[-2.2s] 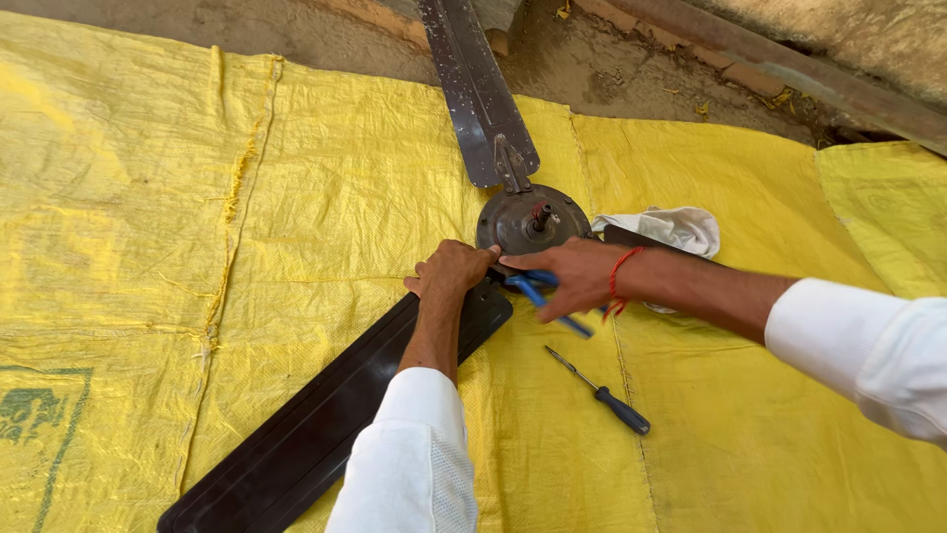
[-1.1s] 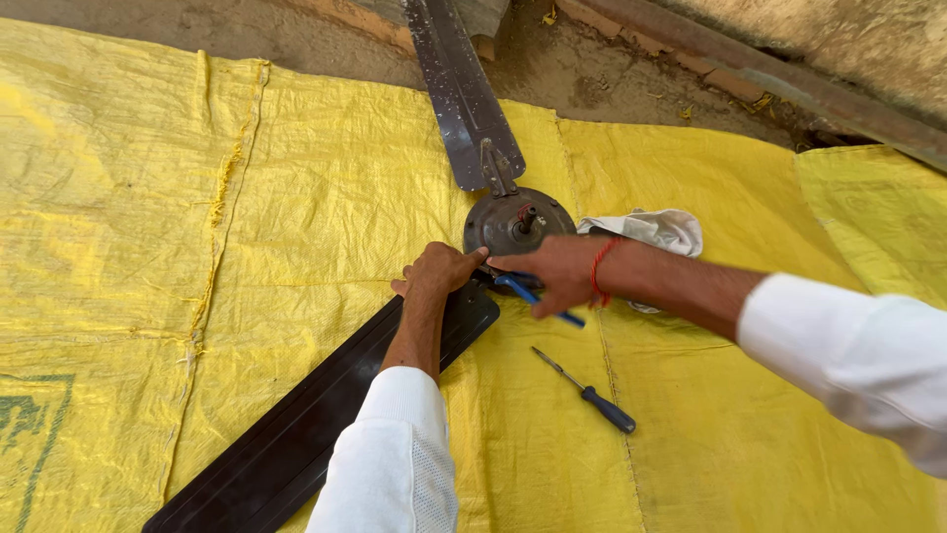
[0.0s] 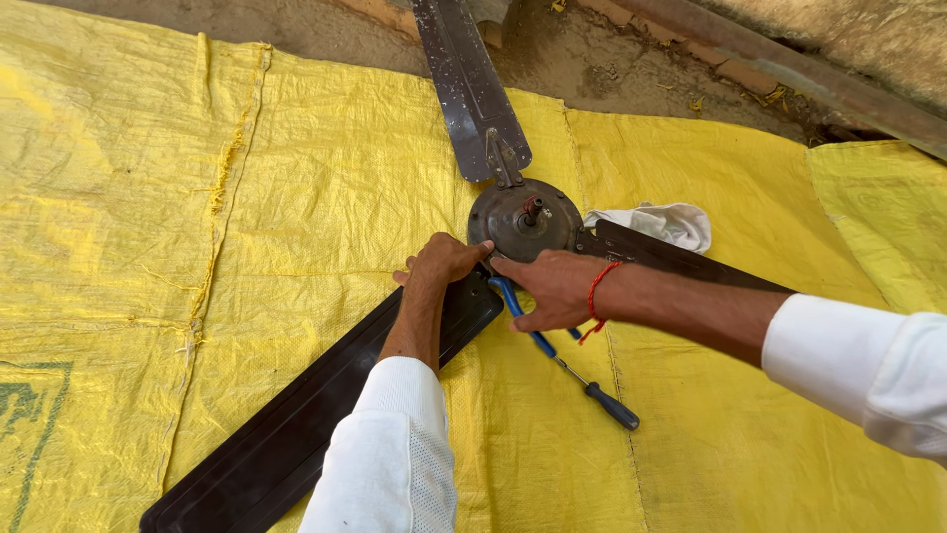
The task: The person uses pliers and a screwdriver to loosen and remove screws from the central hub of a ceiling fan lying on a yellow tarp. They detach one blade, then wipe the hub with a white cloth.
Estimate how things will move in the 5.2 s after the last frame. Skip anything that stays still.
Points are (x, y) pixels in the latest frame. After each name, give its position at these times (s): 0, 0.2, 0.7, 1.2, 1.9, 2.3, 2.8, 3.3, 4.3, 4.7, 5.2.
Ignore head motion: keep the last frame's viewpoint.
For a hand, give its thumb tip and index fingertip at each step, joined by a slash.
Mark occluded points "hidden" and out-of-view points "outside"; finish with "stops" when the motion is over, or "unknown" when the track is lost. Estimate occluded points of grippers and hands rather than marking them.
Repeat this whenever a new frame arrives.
blue-handled pliers: (512, 299) (515, 298) (528, 277) (534, 277) (514, 299) (538, 256) (514, 297) (533, 270) (534, 272) (516, 295) (536, 275)
right hand: (519, 329)/(498, 257) (525, 329)/(497, 257) (549, 306)/(501, 254) (559, 300)/(506, 261) (528, 329)/(501, 258) (564, 276)/(506, 251) (529, 328)/(506, 265) (564, 291)/(504, 253) (564, 295)/(506, 256) (532, 326)/(501, 262) (563, 300)/(512, 256)

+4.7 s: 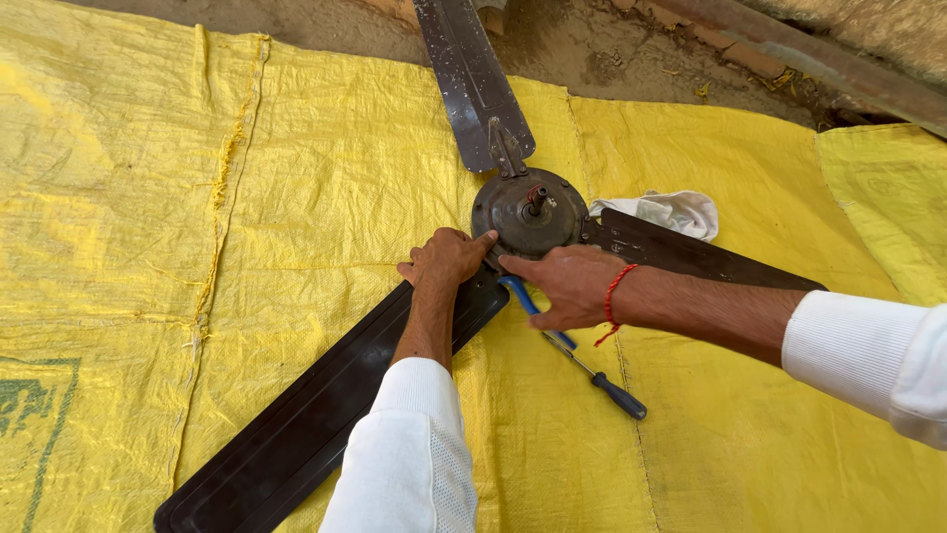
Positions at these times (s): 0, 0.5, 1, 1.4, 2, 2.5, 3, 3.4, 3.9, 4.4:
blue-handled pliers: (521, 292) (541, 272) (532, 285) (538, 276) (541, 271) (544, 281) (548, 277) (544, 276) (546, 279) (537, 272)
right hand: (538, 323)/(506, 258) (569, 297)/(516, 252) (550, 316)/(513, 261) (567, 301)/(520, 255) (569, 293)/(512, 253) (569, 311)/(521, 258) (572, 310)/(524, 256) (562, 310)/(529, 249) (566, 319)/(535, 256) (547, 316)/(529, 247)

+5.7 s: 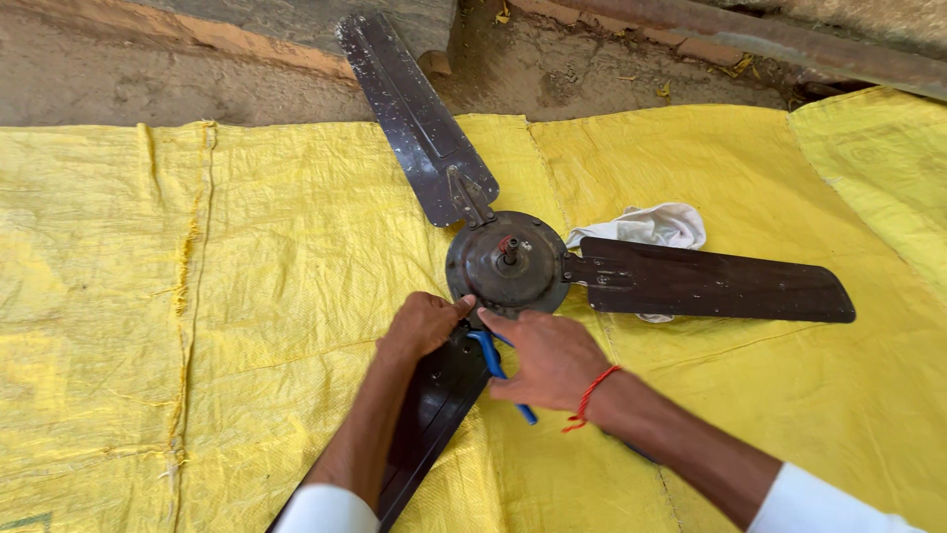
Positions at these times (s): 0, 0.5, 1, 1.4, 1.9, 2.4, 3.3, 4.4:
dark brown three-blade ceiling fan: (506, 265) (499, 260) (505, 261) (509, 261) (496, 274) stops
blue-handled pliers: (488, 348) (507, 308) (511, 319) (560, 325) (594, 360) stops
screwdriver with dark blue handle: (629, 447) (629, 447) (629, 447) (629, 447) (594, 427) (524, 295) (485, 291) (452, 287)
left hand: (472, 300)/(451, 332) (467, 298)/(449, 332) (469, 298)/(451, 328) (489, 329)/(438, 298) (497, 378)/(441, 310) (492, 382)/(435, 308) stops
right hand: (495, 390)/(482, 310) (541, 334)/(482, 292) (543, 353)/(493, 303) (603, 365)/(569, 303) (620, 452)/(631, 436) (545, 303)/(550, 299) (502, 291)/(525, 289) (443, 290)/(456, 268)

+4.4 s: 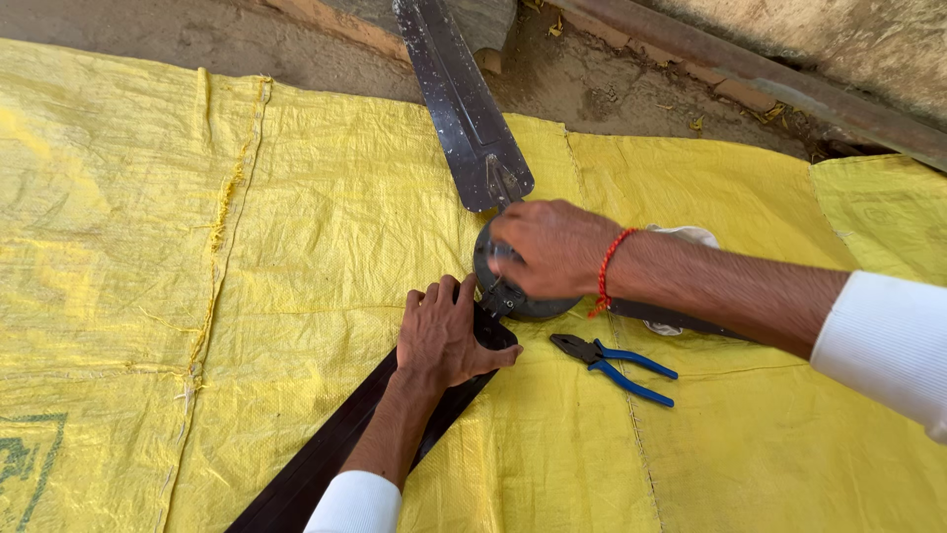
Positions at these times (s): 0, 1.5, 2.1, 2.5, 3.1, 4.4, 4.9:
dark brown three-blade ceiling fan: (528, 266) (530, 265) (535, 267) (537, 267) (536, 265) (544, 300) (542, 318)
screwdriver with dark blue handle: (506, 264) (537, 265) (616, 256) (636, 294) (627, 283) (624, 326) (623, 346)
left hand: (517, 363)/(467, 283) (519, 361)/(469, 283) (493, 375)/(483, 265) (492, 374)/(476, 252) (495, 378)/(480, 266) (487, 416)/(478, 299) (482, 439)/(475, 317)
right hand: (495, 266)/(509, 249) (562, 263)/(535, 247) (641, 280)/(637, 248) (633, 358)/(619, 250) (618, 342)/(603, 252) (633, 385)/(611, 305) (637, 406)/(614, 325)

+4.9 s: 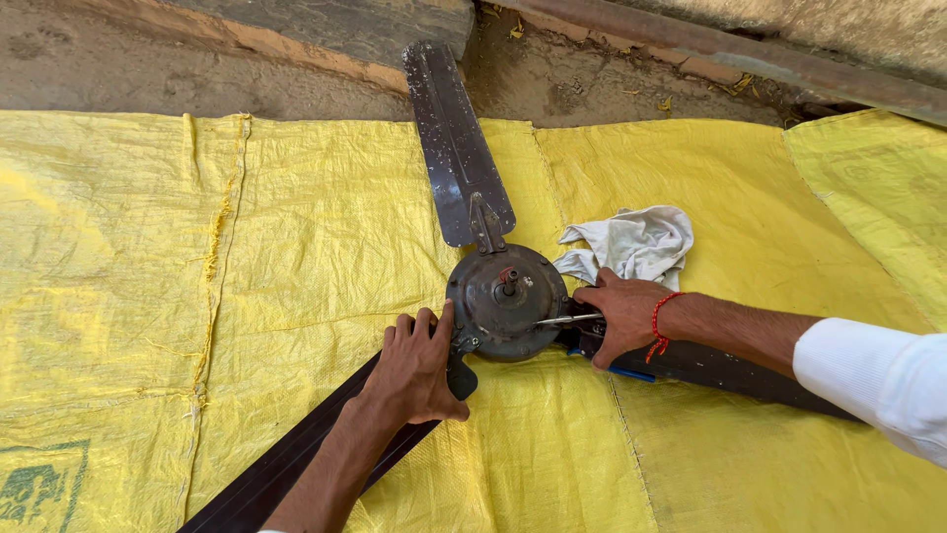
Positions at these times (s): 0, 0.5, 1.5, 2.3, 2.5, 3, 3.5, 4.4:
blue-handled pliers: (614, 369) (618, 358) (625, 341) (595, 282) (590, 252) (557, 237) (533, 266) (541, 265)
screwdriver with dark blue handle: (589, 317) (594, 305) (575, 268) (575, 268) (575, 268) (575, 268) hidden hidden
left hand: (458, 419)/(443, 307) (510, 397)/(453, 297) (500, 368)/(491, 277) (515, 367)/(482, 273) (522, 315)/(482, 281) (518, 316)/(477, 279) (530, 312)/(482, 263) (530, 314)/(488, 243)
right hand: (605, 372)/(581, 299) (583, 331)/(586, 279) (617, 331)/(607, 323) (628, 281)/(634, 286) (620, 271)/(609, 264) (553, 238)/(548, 249) (555, 301)/(562, 280) (550, 295)/(543, 257)

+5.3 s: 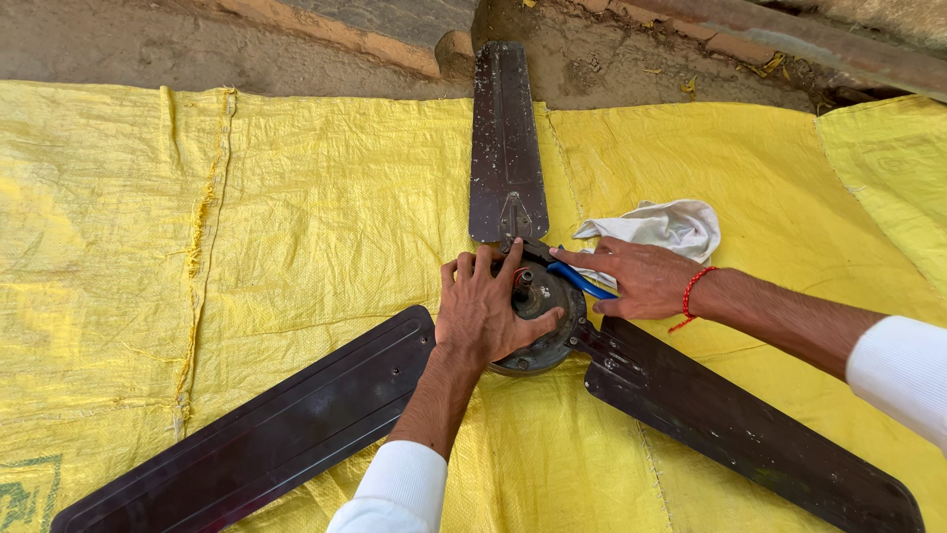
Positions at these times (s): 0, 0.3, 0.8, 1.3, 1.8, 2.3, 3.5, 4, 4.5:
blue-handled pliers: (570, 272) (574, 265) (573, 265) (576, 266) (580, 263) (579, 266) (577, 247) (577, 264) (580, 252)
right hand: (595, 313)/(551, 251) (604, 303)/(558, 249) (608, 309)/(553, 253) (620, 305)/(553, 254) (636, 289)/(561, 250) (633, 305)/(561, 253) (627, 267)/(550, 240) (627, 300)/(545, 243) (639, 264)/(560, 244)

